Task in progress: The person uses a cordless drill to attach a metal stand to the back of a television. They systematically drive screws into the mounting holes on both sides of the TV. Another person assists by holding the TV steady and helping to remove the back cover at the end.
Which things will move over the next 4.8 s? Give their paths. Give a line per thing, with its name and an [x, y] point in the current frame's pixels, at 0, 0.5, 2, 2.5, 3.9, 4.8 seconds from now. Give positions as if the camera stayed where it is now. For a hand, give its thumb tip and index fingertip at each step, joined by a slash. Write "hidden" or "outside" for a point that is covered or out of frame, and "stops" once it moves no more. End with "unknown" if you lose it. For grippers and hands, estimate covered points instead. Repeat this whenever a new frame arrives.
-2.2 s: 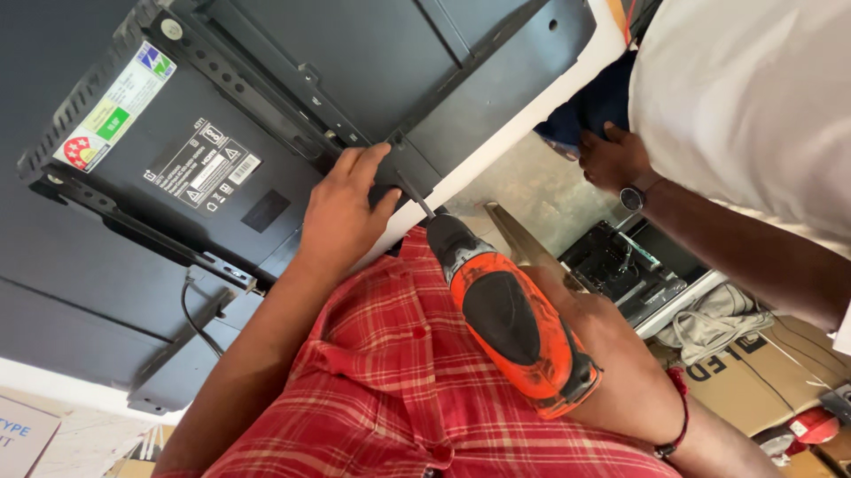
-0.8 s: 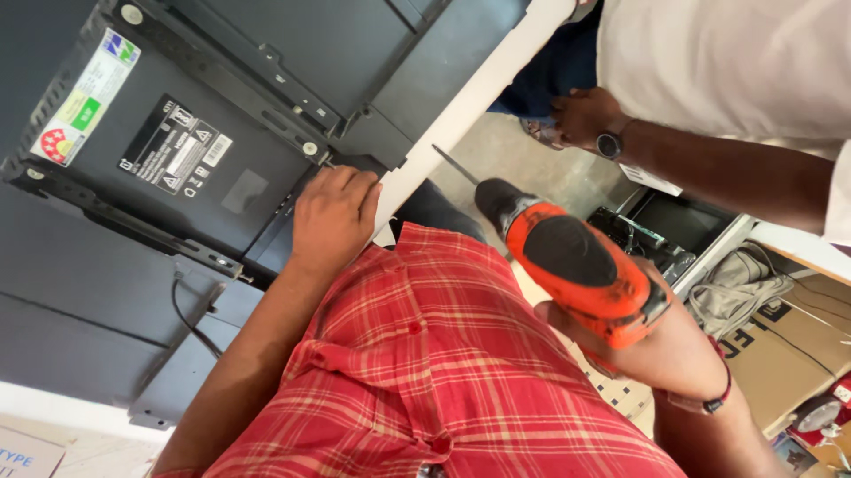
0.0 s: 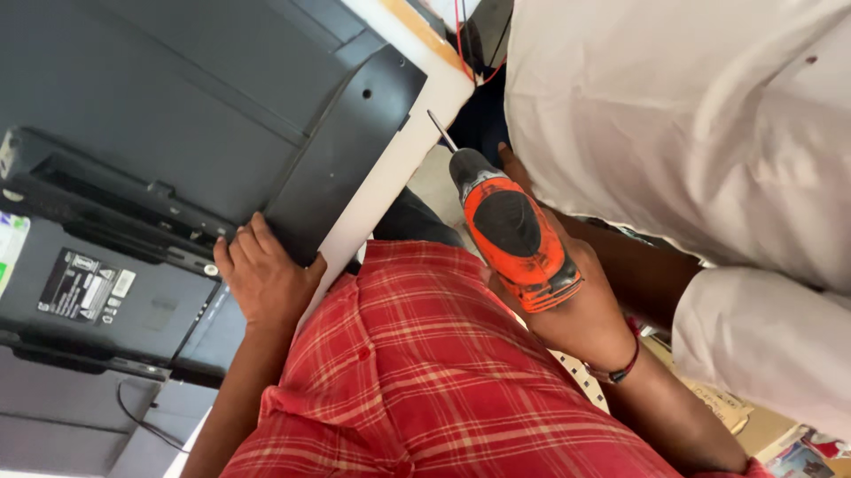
orange and black cordless drill: [508, 228] [503, 186] [510, 132] [514, 125] [521, 138] [557, 125]
left hand: [322, 253]/[252, 214] [323, 257]/[261, 214] [332, 259]/[278, 216] [337, 262]/[283, 216] [429, 103]/[426, 73] [429, 71]/[428, 67]
right hand: [492, 272]/[490, 205] [474, 241]/[485, 178] [480, 191]/[492, 171] [491, 180]/[494, 149] [499, 195]/[503, 146] [523, 189]/[523, 140]

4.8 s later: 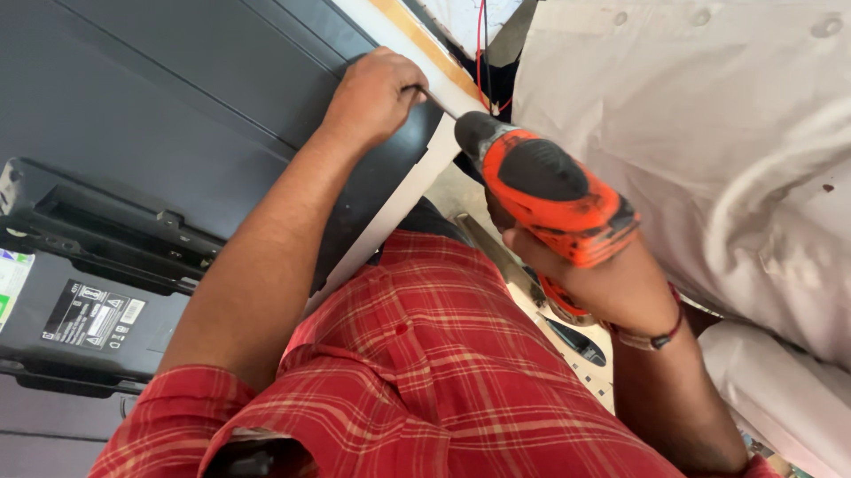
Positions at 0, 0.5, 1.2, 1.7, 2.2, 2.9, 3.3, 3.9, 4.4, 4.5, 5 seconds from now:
orange and black cordless drill: [545, 183] [540, 219] [481, 218] [468, 226] [479, 210] [485, 191] [490, 189] [535, 210] [556, 221] [555, 219] [562, 208]
left hand: [422, 91]/[421, 87] [354, 136]/[348, 125] [397, 135]/[356, 115] [394, 137]/[353, 117] [397, 136]/[355, 118] [399, 125]/[359, 107] [399, 127]/[359, 107] [402, 130]/[364, 96] [404, 124]/[403, 110] [395, 123]/[400, 114] [374, 123]/[384, 114]
right hand: [511, 240]/[513, 193] [515, 276]/[512, 227] [462, 270]/[466, 209] [458, 270]/[460, 229] [461, 260]/[460, 205] [472, 245]/[480, 214] [476, 239]/[475, 189] [507, 263]/[505, 202] [522, 277]/[523, 239] [520, 276]/[527, 246] [526, 269]/[526, 234]

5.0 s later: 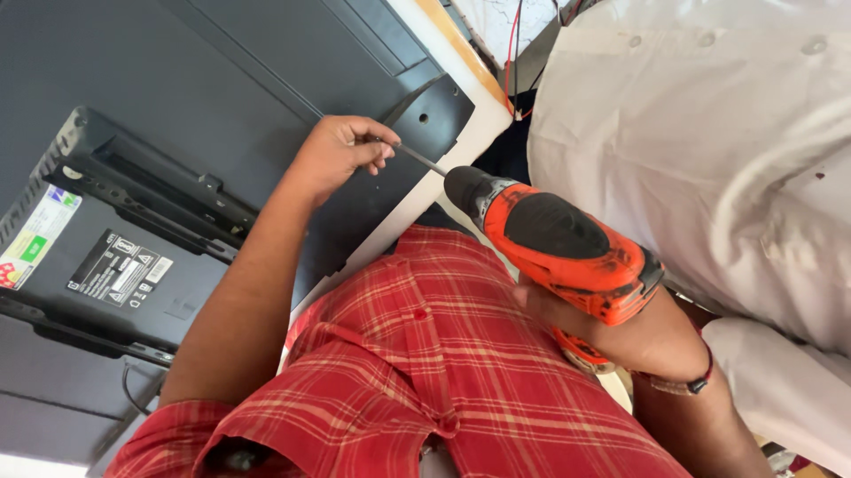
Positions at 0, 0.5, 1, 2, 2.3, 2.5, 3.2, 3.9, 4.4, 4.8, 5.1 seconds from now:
orange and black cordless drill: [562, 242] [578, 197] [562, 159] [494, 181] [523, 162] [517, 155] [386, 91] [205, 97] [176, 109] [162, 100] [174, 80]
left hand: [385, 147]/[396, 139] [314, 166]/[326, 154] [296, 233]/[296, 216] [214, 325]/[205, 321] [91, 348]/[82, 344] [6, 305]/[2, 299] [278, 106]/[304, 76] [154, 40]/[138, 8] [155, 42]/[133, 20] [143, 27]/[125, 7] [170, 7]/outside
right hand: [524, 298]/[526, 264] [541, 263]/[531, 225] [530, 249]/[517, 215] [474, 275]/[470, 263] [495, 241]/[492, 227] [476, 226]/[474, 205] [390, 106]/[355, 16] outside outside [550, 11]/outside [576, 7]/outside

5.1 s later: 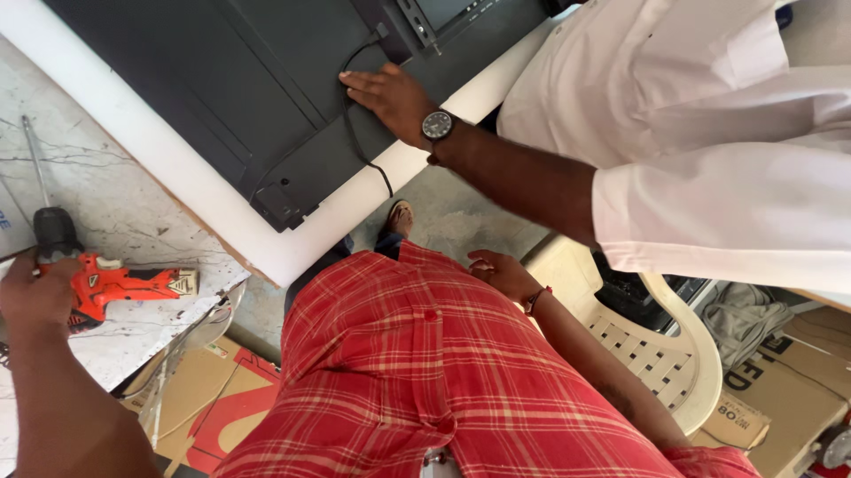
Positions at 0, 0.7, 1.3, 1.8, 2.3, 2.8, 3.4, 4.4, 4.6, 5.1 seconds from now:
orange and black cordless drill: [86, 281] [139, 268] stops
left hand: [83, 257]/[58, 234] [295, 208]/[270, 180] [404, 219]/[380, 171] [380, 207]/[356, 171] [374, 205]/[350, 168] [376, 201]/[347, 162] [366, 196]/[339, 160] [368, 202]/[334, 163] stops
right hand: [469, 273]/[467, 254] [524, 263]/[517, 261] [514, 334]/[508, 322] [516, 341]/[514, 334] [478, 270]/[460, 246] [357, 167]/[338, 147] [354, 171]/[345, 159] [372, 192]/[351, 161] [395, 207]/[353, 160] [386, 171]/[352, 162]

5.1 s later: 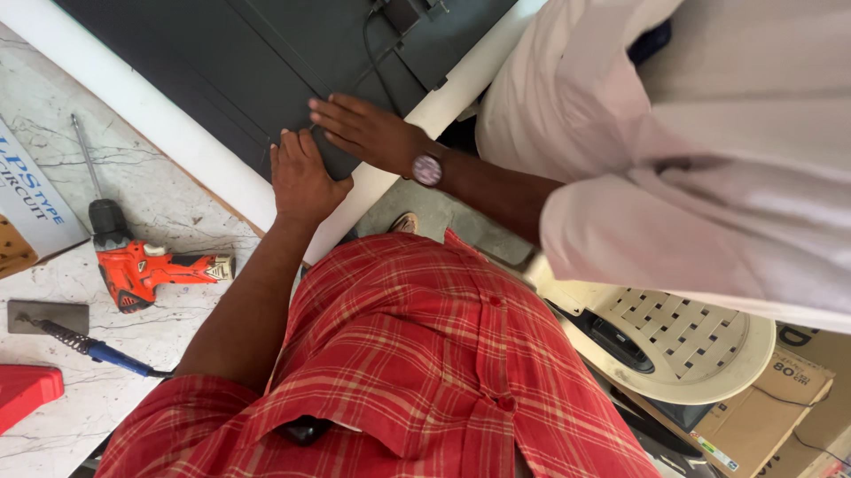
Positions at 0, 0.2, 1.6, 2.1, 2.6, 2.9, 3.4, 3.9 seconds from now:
long black plastic cover panel: [372, 96] [372, 96] [372, 96] [372, 96] [372, 96] [372, 96] [372, 96] [296, 159]
left hand: [347, 175]/[307, 129] [345, 172]/[305, 131] [305, 244]/[254, 213] [314, 265]/[276, 243] [308, 225]/[264, 184] [299, 217]/[257, 179] [303, 228]/[255, 184] [313, 213]/[259, 167]
right hand: [363, 133]/[323, 126] [371, 137]/[330, 142] [345, 126]/[279, 210] [334, 158]/[270, 223] [320, 145]/[249, 227] [343, 160]/[273, 207] [355, 260]/[310, 242] [276, 210]/[231, 193]

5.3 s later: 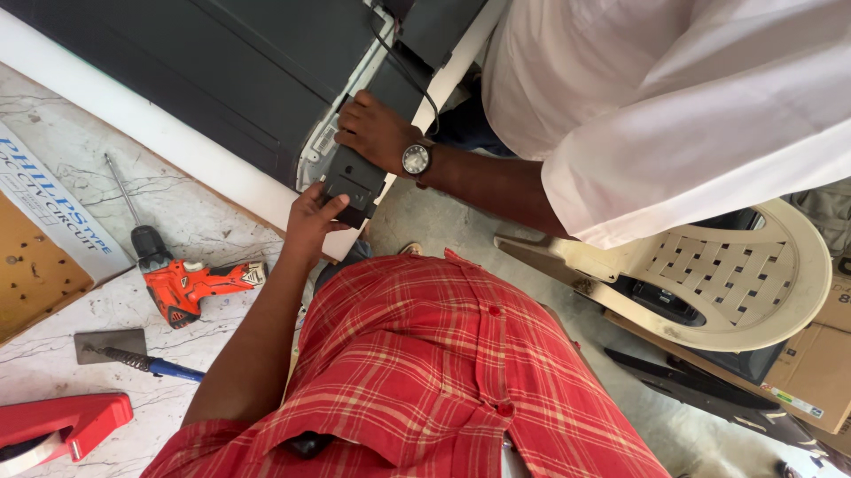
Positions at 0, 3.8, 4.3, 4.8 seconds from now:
long black plastic cover panel: [362, 170] [345, 107] [333, 112] [330, 121]
left hand: [344, 196]/[342, 189] [327, 179]/[275, 129] [320, 185]/[255, 133] [317, 203]/[246, 159]

